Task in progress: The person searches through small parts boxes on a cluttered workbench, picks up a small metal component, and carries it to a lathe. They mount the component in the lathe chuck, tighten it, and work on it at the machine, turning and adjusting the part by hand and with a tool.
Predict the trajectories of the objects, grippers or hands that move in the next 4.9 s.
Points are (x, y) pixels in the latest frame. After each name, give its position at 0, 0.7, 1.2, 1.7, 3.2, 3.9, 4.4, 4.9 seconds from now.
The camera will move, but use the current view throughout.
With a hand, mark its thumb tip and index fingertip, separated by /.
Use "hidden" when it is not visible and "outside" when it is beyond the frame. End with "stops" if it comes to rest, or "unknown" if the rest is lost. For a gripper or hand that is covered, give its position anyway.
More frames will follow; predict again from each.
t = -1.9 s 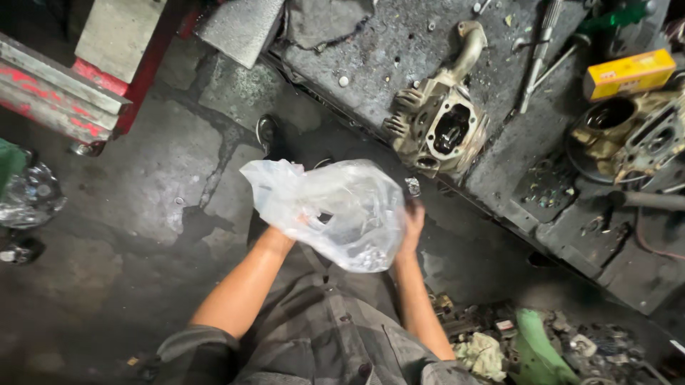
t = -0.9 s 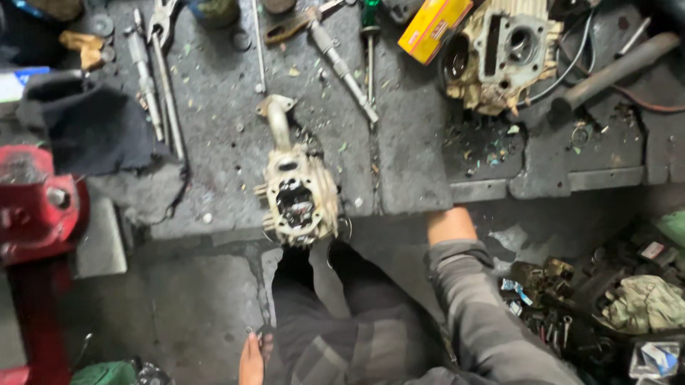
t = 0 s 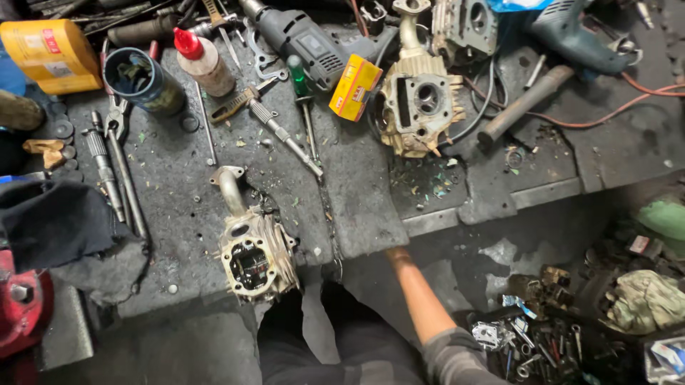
small cylindrical metal component: hidden (279, 338) outside outside outside outside outside outside
left hand: (264, 363)/(266, 364) (282, 336)/(277, 329) outside outside outside outside outside outside
right hand: (375, 222)/(372, 213) (288, 352)/(277, 341) outside outside outside outside outside outside

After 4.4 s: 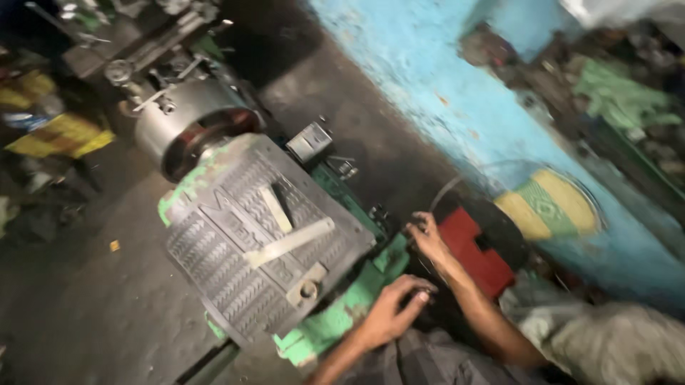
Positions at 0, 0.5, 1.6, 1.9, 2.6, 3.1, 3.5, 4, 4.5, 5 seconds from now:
small cylindrical metal component: (426, 291) (423, 201) (402, 28) outside outside outside outside outside outside outside
left hand: (426, 299)/(434, 292) (424, 202)/(420, 198) (407, 29)/(401, 33) outside outside outside outside outside outside outside
right hand: (404, 221)/(410, 209) (392, 148)/(387, 143) (441, 27)/(434, 35) (423, 14)/(417, 27) outside outside outside outside outside outside

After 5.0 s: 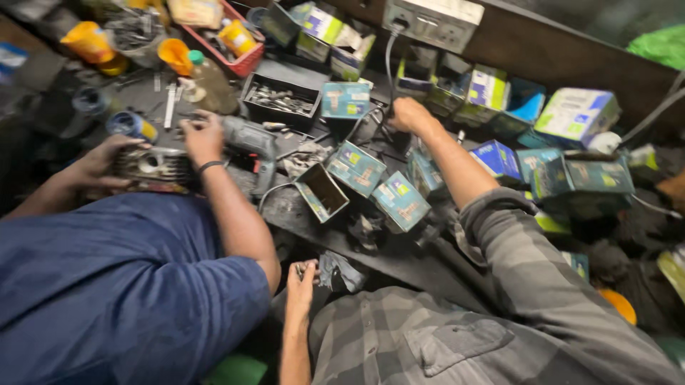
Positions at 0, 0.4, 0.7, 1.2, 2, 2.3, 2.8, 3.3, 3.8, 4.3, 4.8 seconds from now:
small cylindrical metal component: (301, 269) (299, 303) (303, 313) outside outside outside outside outside hidden hidden hidden
slim T-handle reamer: hidden hidden (411, 83) (381, 233) outside outside outside outside hidden hidden hidden
left hand: (311, 261)/(312, 265) (306, 289)/(307, 295) (311, 301)/(313, 309) (347, 335)/(355, 336) outside outside outside unknown
right hand: (382, 125)/(395, 114) (381, 123)/(379, 100) (409, 82)/(414, 74) (397, 214)/(388, 189) outside outside outside outside unknown

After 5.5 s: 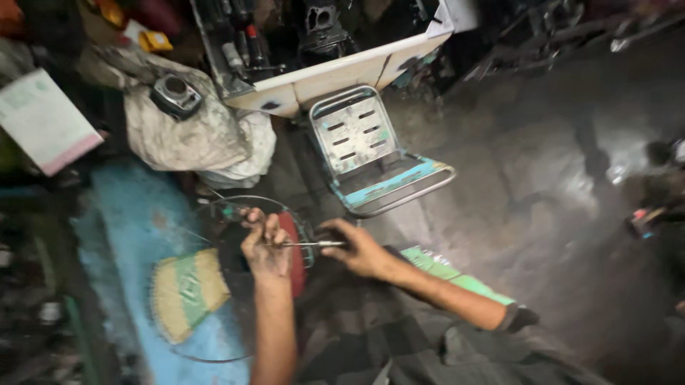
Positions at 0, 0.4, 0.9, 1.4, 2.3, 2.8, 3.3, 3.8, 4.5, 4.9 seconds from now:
small cylindrical metal component: (268, 242) (388, 203) (532, 157) (672, 113) outside outside outside outside outside outside
slim T-handle reamer: (314, 244) (326, 235) (480, 156) (655, 161) outside outside outside outside outside outside
left hand: (253, 222)/(244, 214) (263, 208)/(253, 195) (453, 107)/(454, 88) (676, 116)/(681, 100) outside outside outside outside outside outside
right hand: (324, 252)/(320, 231) (335, 247)/(330, 231) (485, 180)/(487, 159) (657, 180)/(647, 169) outside outside outside outside outside outside

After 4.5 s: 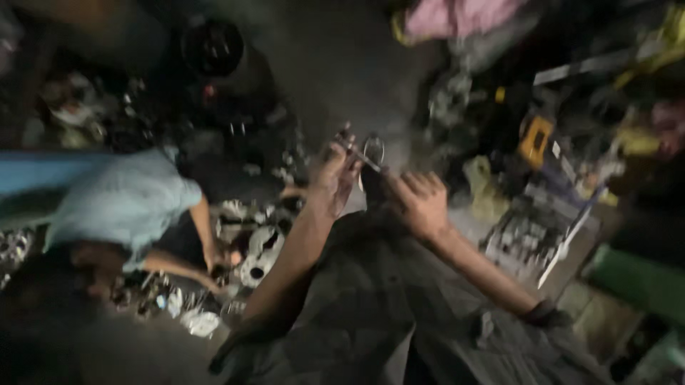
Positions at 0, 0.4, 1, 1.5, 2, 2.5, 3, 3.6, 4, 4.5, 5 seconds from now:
small cylindrical metal component: (344, 142) (284, 18) hidden hidden outside outside outside outside outside outside outside
slim T-handle reamer: (369, 163) (326, 11) outside outside outside outside outside outside outside outside outside
left hand: (343, 151)/(346, 134) (288, 17)/(278, 4) outside outside outside outside outside outside outside outside outside
right hand: (387, 199)/(385, 173) (343, 51)/(335, 24) outside outside outside outside outside outside outside outside outside

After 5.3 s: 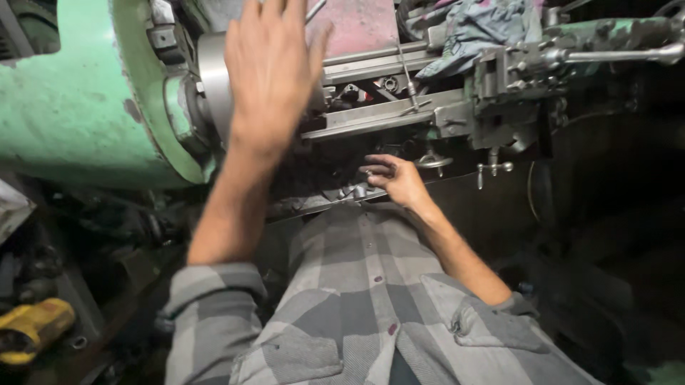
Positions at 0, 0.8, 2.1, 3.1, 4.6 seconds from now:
small cylindrical metal component: (369, 171) (331, 86) (331, 83) stops
steel T-shaped chuck key: (315, 12) (322, 71) (326, 100) (275, 91) (295, 107)
round steel lathe chuck: (223, 86) (247, 89) (257, 82) stops
left hand: (324, 28)/(300, 8) (321, 81)/(314, 73) (332, 104)/(304, 77) (322, 130)/(323, 133) (327, 123)/(250, 75)
right hand: (373, 180)/(368, 158) (336, 91)/(335, 79) (333, 86)/(331, 76) stops

